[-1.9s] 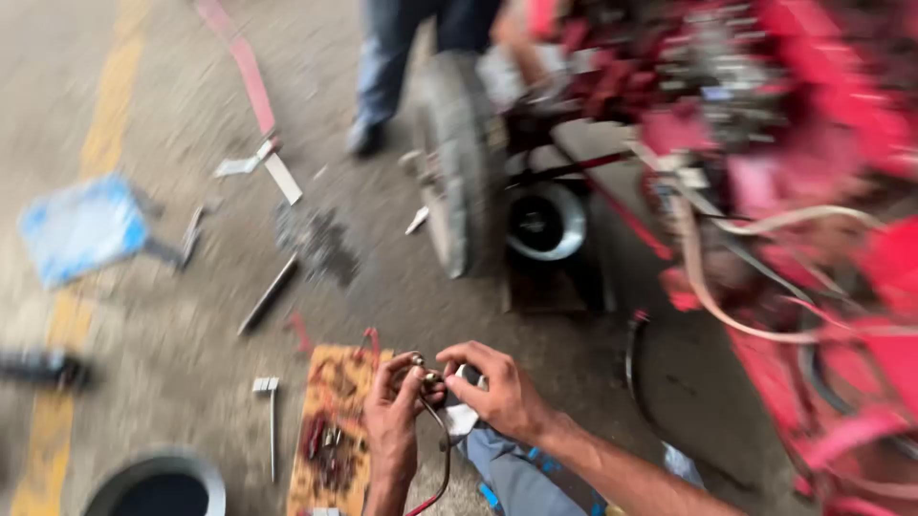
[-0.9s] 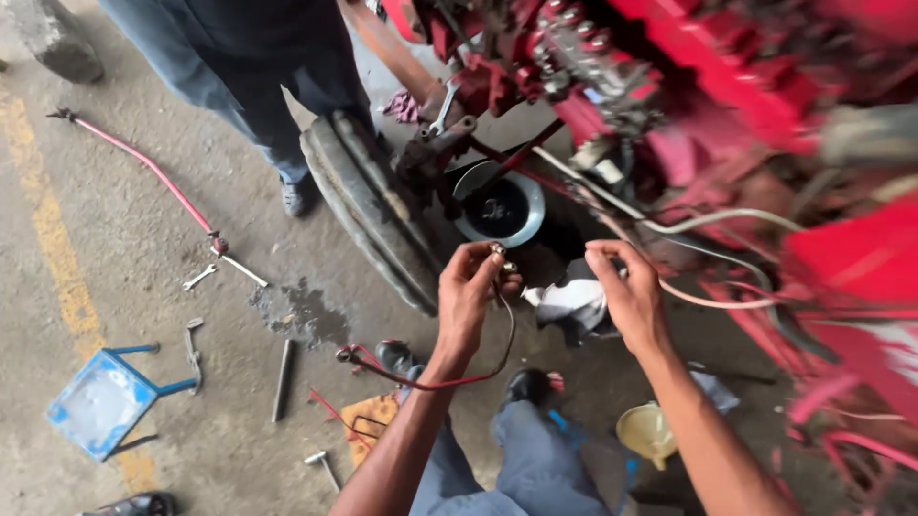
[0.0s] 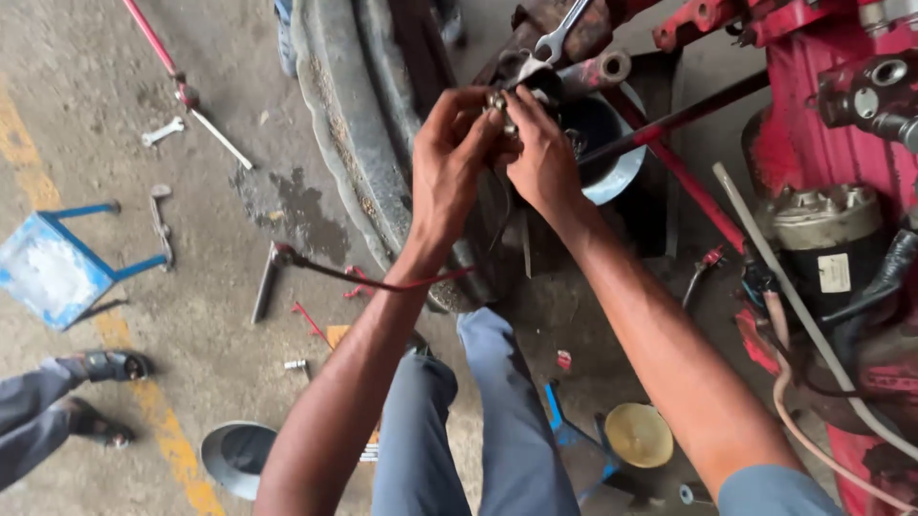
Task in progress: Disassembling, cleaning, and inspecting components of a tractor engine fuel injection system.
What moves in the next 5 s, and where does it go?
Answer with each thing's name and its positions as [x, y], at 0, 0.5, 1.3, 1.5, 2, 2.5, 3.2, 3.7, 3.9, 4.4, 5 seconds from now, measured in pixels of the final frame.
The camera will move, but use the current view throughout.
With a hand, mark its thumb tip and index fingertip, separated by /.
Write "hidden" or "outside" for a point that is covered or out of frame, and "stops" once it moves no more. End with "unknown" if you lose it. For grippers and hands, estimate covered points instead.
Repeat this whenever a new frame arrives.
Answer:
bent red metal fuel pipe: [456, 274] [508, 259] [557, 281] [552, 272] [507, 220] [507, 220] [550, 251] [660, 267] [743, 240] [842, 172] [763, 218]
black and white rag: [528, 83] [569, 113] stops
small metal banjo bolt: [502, 115] [576, 113] [673, 148] [653, 136] [567, 71] [580, 67] hidden hidden hidden hidden [815, 196]
left hand: [494, 115]/[498, 101] [566, 103]/[566, 92] [659, 151]/[662, 138] [646, 141]/[645, 129] [564, 79]/[567, 68] [575, 79]/[576, 65] [659, 111]/[663, 77] [768, 155]/[813, 107] [818, 123]/[882, 73] [837, 116]/outside [792, 189]/[810, 166]
right hand: [500, 147]/[507, 92] [614, 119]/[613, 99] [673, 181]/[686, 162] [653, 168]/[666, 156] [613, 21]/[616, 14] [604, 16]/[603, 5] [705, 124]/[699, 114] [807, 152]/[815, 121] [882, 123]/[904, 82] outside [842, 209]/[841, 180]

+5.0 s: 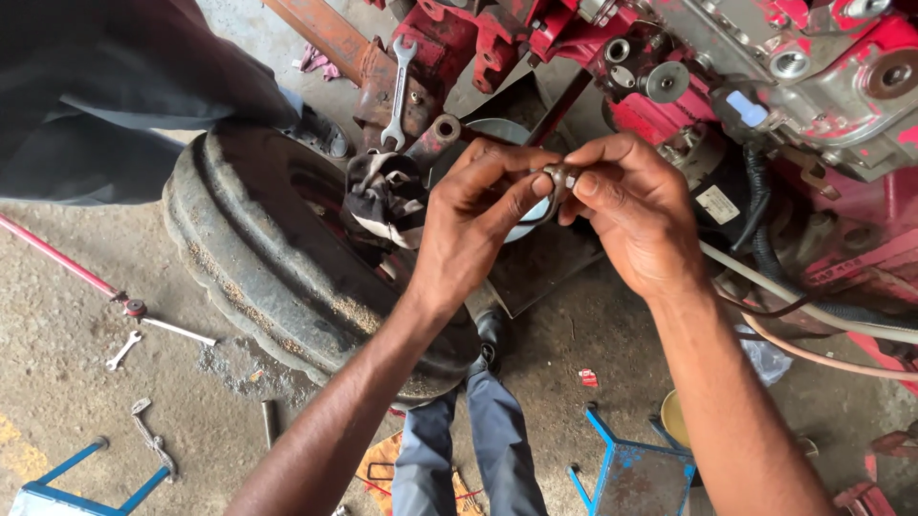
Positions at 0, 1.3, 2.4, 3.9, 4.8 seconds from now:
bent red metal fuel pipe: [542, 216] [542, 221] [607, 273] [540, 183] [599, 111]
small metal banjo bolt: [568, 181] [580, 188] hidden [662, 151] [695, 133]
left hand: [544, 185]/[551, 159] [498, 161]/[488, 158] [450, 212]/[453, 214] [671, 197]/[672, 176] [672, 162]/[682, 136]
right hand: [591, 181]/[579, 159] [578, 197]/[596, 187] [664, 178]/[660, 201] [674, 154]/[658, 159] [690, 154]/[710, 143]

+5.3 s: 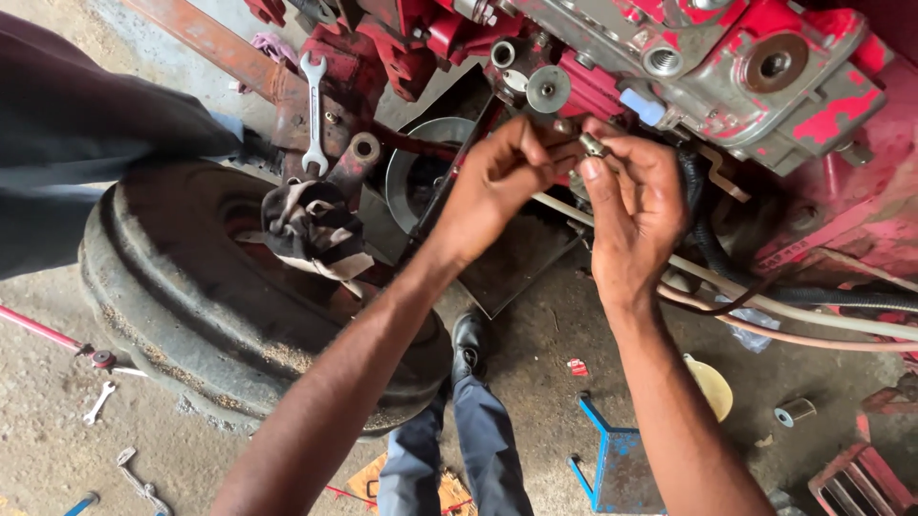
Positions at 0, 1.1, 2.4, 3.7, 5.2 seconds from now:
bent red metal fuel pipe: [552, 155] [471, 172] [517, 191] [496, 187] [520, 176]
small metal banjo bolt: [592, 146] [571, 155] [516, 180] [510, 172] [526, 166]
left hand: [550, 167]/[539, 165] [536, 233]/[523, 221] [474, 196]/[470, 194] [475, 162]/[480, 156] [514, 146]/[524, 141]
right hand: [589, 166]/[609, 143] [550, 169]/[579, 165] [491, 200]/[536, 169] [502, 191]/[527, 157] [526, 187]/[541, 165]

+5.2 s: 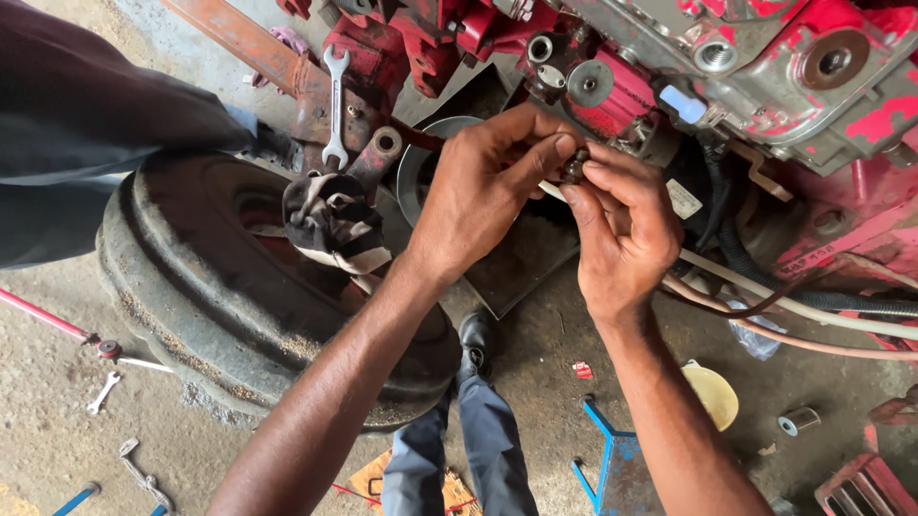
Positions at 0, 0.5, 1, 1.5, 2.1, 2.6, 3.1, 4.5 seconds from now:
bent red metal fuel pipe: [568, 175] [579, 161] [580, 167] [567, 175] [558, 174] [567, 171] [571, 169] [523, 202]
left hand: [567, 144]/[574, 140] [585, 121]/[586, 128] [591, 129]/[579, 158] [585, 137]/[570, 158] [580, 142]/[567, 153] [582, 129]/[565, 156] [578, 131]/[577, 147] [576, 130]/[596, 134]
right hand: [572, 186]/[591, 164] [584, 177]/[613, 144] [584, 178]/[609, 143] [569, 181]/[596, 152] [557, 181]/[574, 171] [568, 180]/[582, 176] [569, 180]/[585, 176] [584, 184]/[600, 160]

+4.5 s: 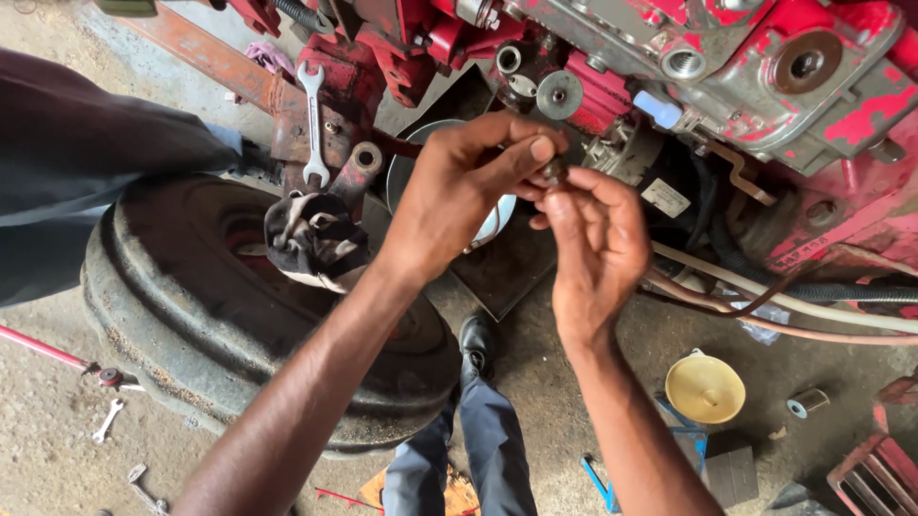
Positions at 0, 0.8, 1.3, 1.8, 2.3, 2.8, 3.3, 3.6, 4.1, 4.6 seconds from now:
bent red metal fuel pipe: [496, 222] [497, 179] [473, 182] [483, 418] [507, 384] [539, 281] [537, 137] [548, 132] [490, 112] [500, 105]
small metal banjo bolt: [554, 172] [494, 219] [495, 234] [493, 341] [516, 375] [580, 268] [626, 161] [619, 144] hidden hidden
left hand: [543, 147]/[566, 147] [472, 210]/[487, 194] [482, 250]/[475, 221] [462, 355]/[427, 326] [502, 370]/[479, 385] [540, 286]/[551, 260] [447, 170]/[442, 155] [466, 132]/[477, 125] [463, 123]/[469, 123] [455, 112]/[458, 114]
right hand: [558, 199]/[573, 173] [498, 241]/[518, 218] [514, 251]/[521, 229] [509, 355]/[519, 327] [505, 390]/[551, 351] [561, 281]/[612, 269] [605, 182]/[646, 164] [601, 162]/[630, 153] [611, 135]/[636, 114] [601, 125]/[625, 108]

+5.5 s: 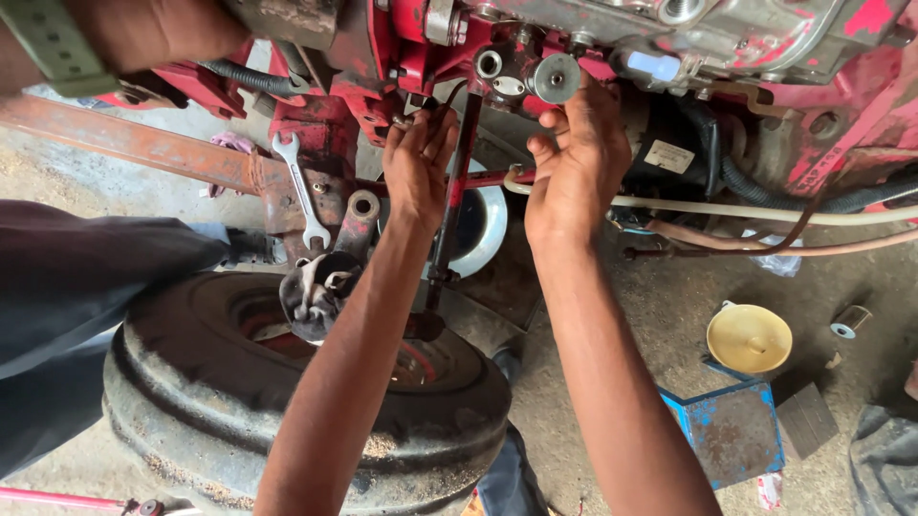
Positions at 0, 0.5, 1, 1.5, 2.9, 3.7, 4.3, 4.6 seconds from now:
bent red metal fuel pipe: [459, 86] [463, 93] [462, 83] [457, 83] [461, 95] [480, 104] [491, 137] [484, 165]
small metal banjo bolt: hidden hidden hidden hidden hidden hidden [585, 117] [545, 217]
left hand: [416, 119]/[422, 116] [420, 119]/[426, 116] [417, 119]/[421, 113] [415, 120]/[418, 114] [433, 113]/[442, 107] [437, 115]/[447, 114] [423, 156]/[433, 159] [413, 192]/[421, 188]
right hand: [578, 95]/[580, 75] [582, 89]/[580, 81] [575, 91]/[579, 74] [580, 92]/[580, 78] [577, 91]/[576, 79] [593, 81]/[594, 74] [575, 135]/[586, 114] [530, 233]/[562, 208]

